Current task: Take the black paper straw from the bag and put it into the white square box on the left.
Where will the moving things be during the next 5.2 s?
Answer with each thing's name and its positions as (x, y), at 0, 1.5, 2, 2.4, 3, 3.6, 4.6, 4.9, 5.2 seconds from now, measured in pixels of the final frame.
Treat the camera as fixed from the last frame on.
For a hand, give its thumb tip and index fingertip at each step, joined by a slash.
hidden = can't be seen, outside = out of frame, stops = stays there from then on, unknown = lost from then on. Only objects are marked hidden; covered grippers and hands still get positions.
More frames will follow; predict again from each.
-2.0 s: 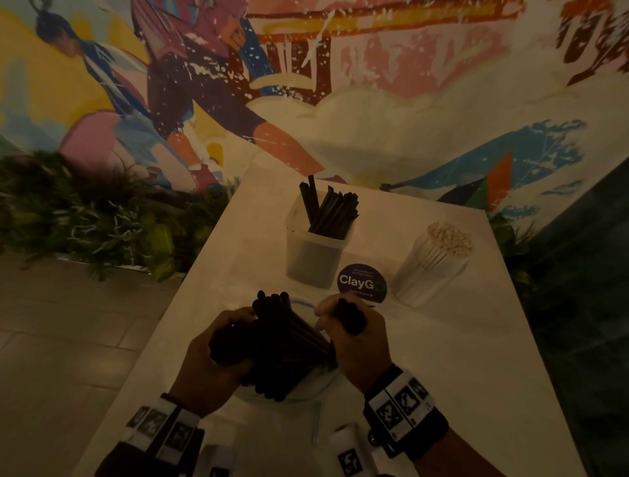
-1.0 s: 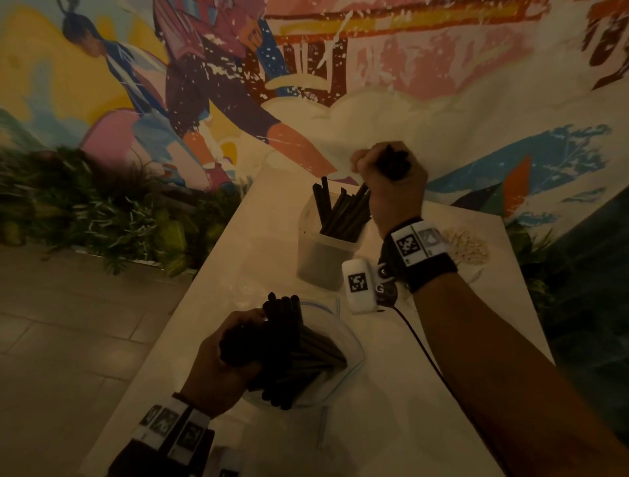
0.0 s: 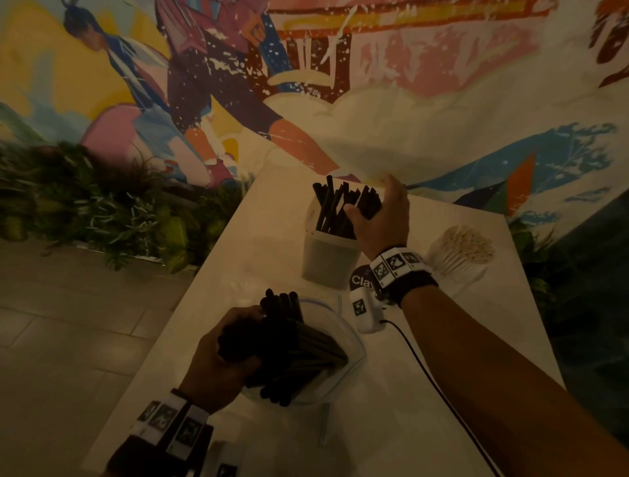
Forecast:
bunch of black paper straws: hidden hidden (343, 336) (352, 330) (358, 328) (353, 327) (419, 172) (386, 183) (372, 185)
left hand: (266, 360)/(264, 316) (286, 356)/(281, 296) (277, 356)/(281, 316) (273, 355)/(277, 316) (270, 354)/(274, 318) (275, 354)/(274, 318) (273, 353)/(272, 322) stops
right hand: (348, 205)/(378, 178) (303, 345)/(295, 318) (318, 333)/(328, 330) (323, 328)/(341, 327) (335, 319)/(349, 325) (344, 333)/(336, 322) (413, 133)/(436, 133) (367, 160)/(380, 159) (344, 169)/(360, 176)

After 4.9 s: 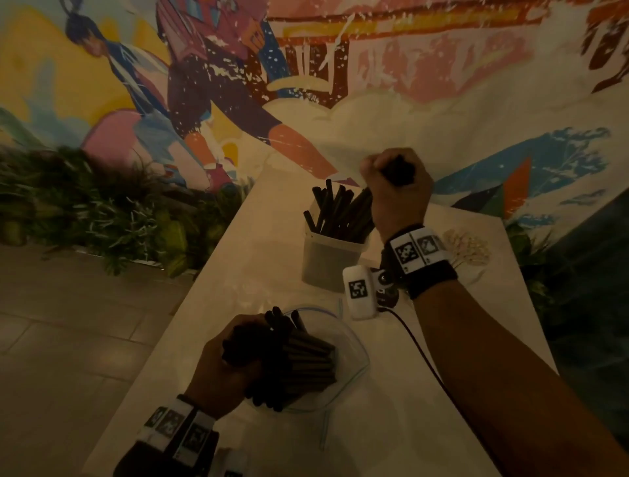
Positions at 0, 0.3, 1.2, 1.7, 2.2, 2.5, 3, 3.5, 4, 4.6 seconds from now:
bunch of black paper straws: (384, 187) (371, 188) (349, 201) hidden hidden hidden hidden hidden hidden hidden
bunch of black paper straws: hidden hidden hidden hidden hidden hidden (337, 337) (347, 332) (362, 318) (348, 332)
left hand: (271, 355)/(270, 325) (273, 355)/(269, 324) (271, 351)/(268, 322) (272, 348)/(267, 315) (287, 374)/(292, 303) (306, 377)/(293, 303) (282, 354)/(280, 314) (286, 355)/(280, 316) stops
right hand: (366, 165)/(378, 164) (343, 174)/(359, 180) (339, 205)/(341, 209) (317, 353)/(315, 269) (288, 370)/(295, 319) (288, 357)/(298, 320) (304, 354)/(330, 332) (308, 346)/(341, 333) (332, 313)/(341, 310) (326, 331)/(330, 328)

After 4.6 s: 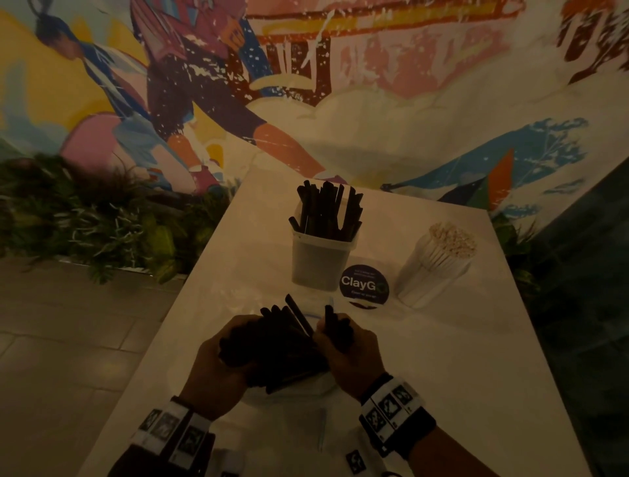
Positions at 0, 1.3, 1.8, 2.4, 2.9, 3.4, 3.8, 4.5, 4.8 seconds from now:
bunch of black paper straws: (338, 331) (417, 120) (363, 174) (346, 200) (333, 210) hidden hidden hidden hidden
left hand: (276, 359)/(268, 322) (271, 361)/(265, 323) (268, 358)/(262, 324) (270, 346)/(266, 316) (269, 353)/(265, 320) (264, 351)/(264, 321) (295, 364)/(279, 302) (305, 390)/(291, 306) (290, 366)/(283, 323)
right hand: (316, 332)/(320, 329) (383, 102)/(397, 90) (338, 164)/(345, 168) (338, 172)/(374, 150) (321, 174)/(335, 170) (306, 338)/(299, 267) (283, 421)/(298, 298) (292, 351)/(312, 335) (292, 338)/(319, 332)

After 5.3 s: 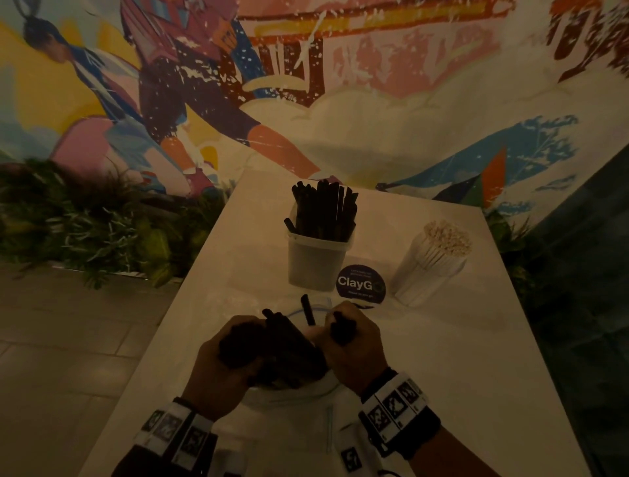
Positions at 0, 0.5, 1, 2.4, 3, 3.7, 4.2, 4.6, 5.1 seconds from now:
clear zip bag of black straws: (280, 358) (280, 360) (280, 363) (287, 364) (287, 362) (286, 364) (286, 361) (295, 356) (300, 353)
bunch of black paper straws: (342, 329) (350, 326) (344, 336) (371, 164) (349, 194) (326, 200) hidden hidden hidden
left hand: (267, 356)/(266, 324) (265, 359)/(267, 329) (267, 366)/(270, 335) (268, 356)/(269, 334) (265, 357)/(268, 332) (267, 357)/(268, 333) (268, 355)/(268, 329) (298, 359)/(300, 326) (314, 384)/(305, 314)
right hand: (309, 325)/(334, 332) (326, 319)/(332, 320) (319, 339)/(331, 345) (344, 148)/(355, 155) (320, 195)/(342, 196) (322, 193)/(329, 181) (321, 301)/(326, 240) (282, 419)/(294, 312) (288, 352)/(297, 326)

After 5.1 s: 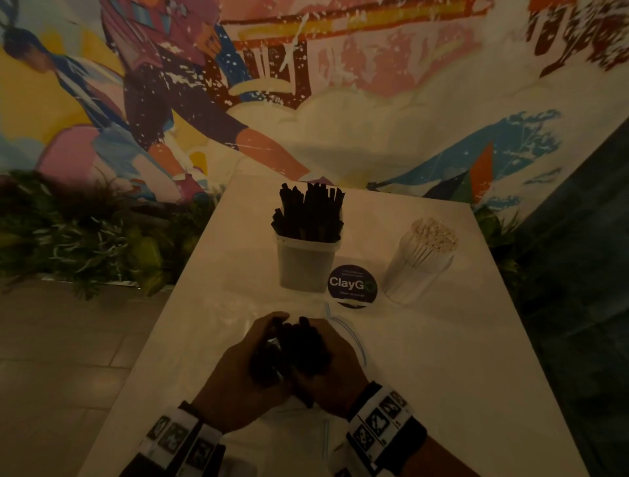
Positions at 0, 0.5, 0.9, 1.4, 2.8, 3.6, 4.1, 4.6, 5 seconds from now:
clear zip bag of black straws: (289, 356) (274, 357) (275, 361) (279, 362) (283, 366) stops
bunch of black paper straws: hidden hidden (321, 344) (335, 332) (386, 225) (345, 164) (328, 198) (310, 200) hidden
left hand: (304, 388)/(292, 317) (278, 372)/(271, 332) (272, 367)/(272, 343) (271, 365)/(272, 341) (268, 368)/(267, 345) stops
right hand: (277, 356)/(286, 329) (277, 368)/(294, 328) (285, 357)/(309, 343) (298, 332)/(322, 335) (346, 226)/(348, 227) (315, 166)/(314, 164) (298, 202)/(320, 204) (303, 199)/(310, 188) (317, 209)/(329, 184)

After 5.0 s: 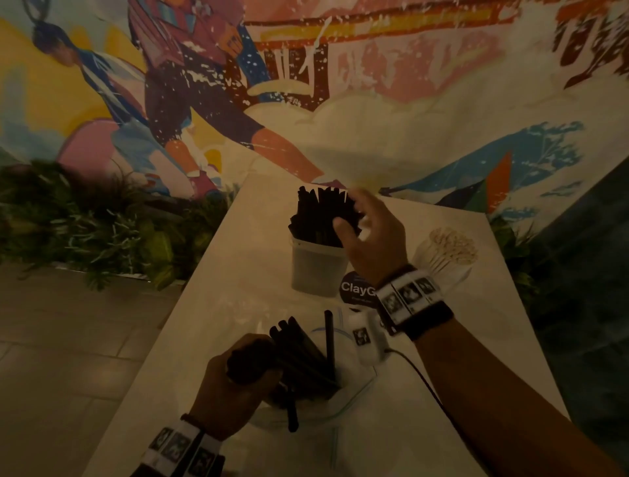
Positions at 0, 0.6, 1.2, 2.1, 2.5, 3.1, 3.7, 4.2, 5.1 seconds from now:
bunch of black paper straws: hidden hidden (319, 355) (357, 337) (353, 337) (432, 242) (388, 171) (352, 192) (327, 203)
left hand: (280, 374)/(280, 349) (292, 376)/(287, 337) (293, 380)/(287, 334) (289, 381)/(282, 340) (286, 379)/(280, 340) (283, 379)/(277, 342) stops
right hand: (337, 215)/(350, 189) (306, 369)/(304, 318) (300, 360)/(298, 346) (331, 332)/(342, 336) (328, 343)/(334, 348) (397, 206)/(399, 238) (366, 144)/(359, 172) (319, 180)/(337, 201) (304, 196)/(314, 173)

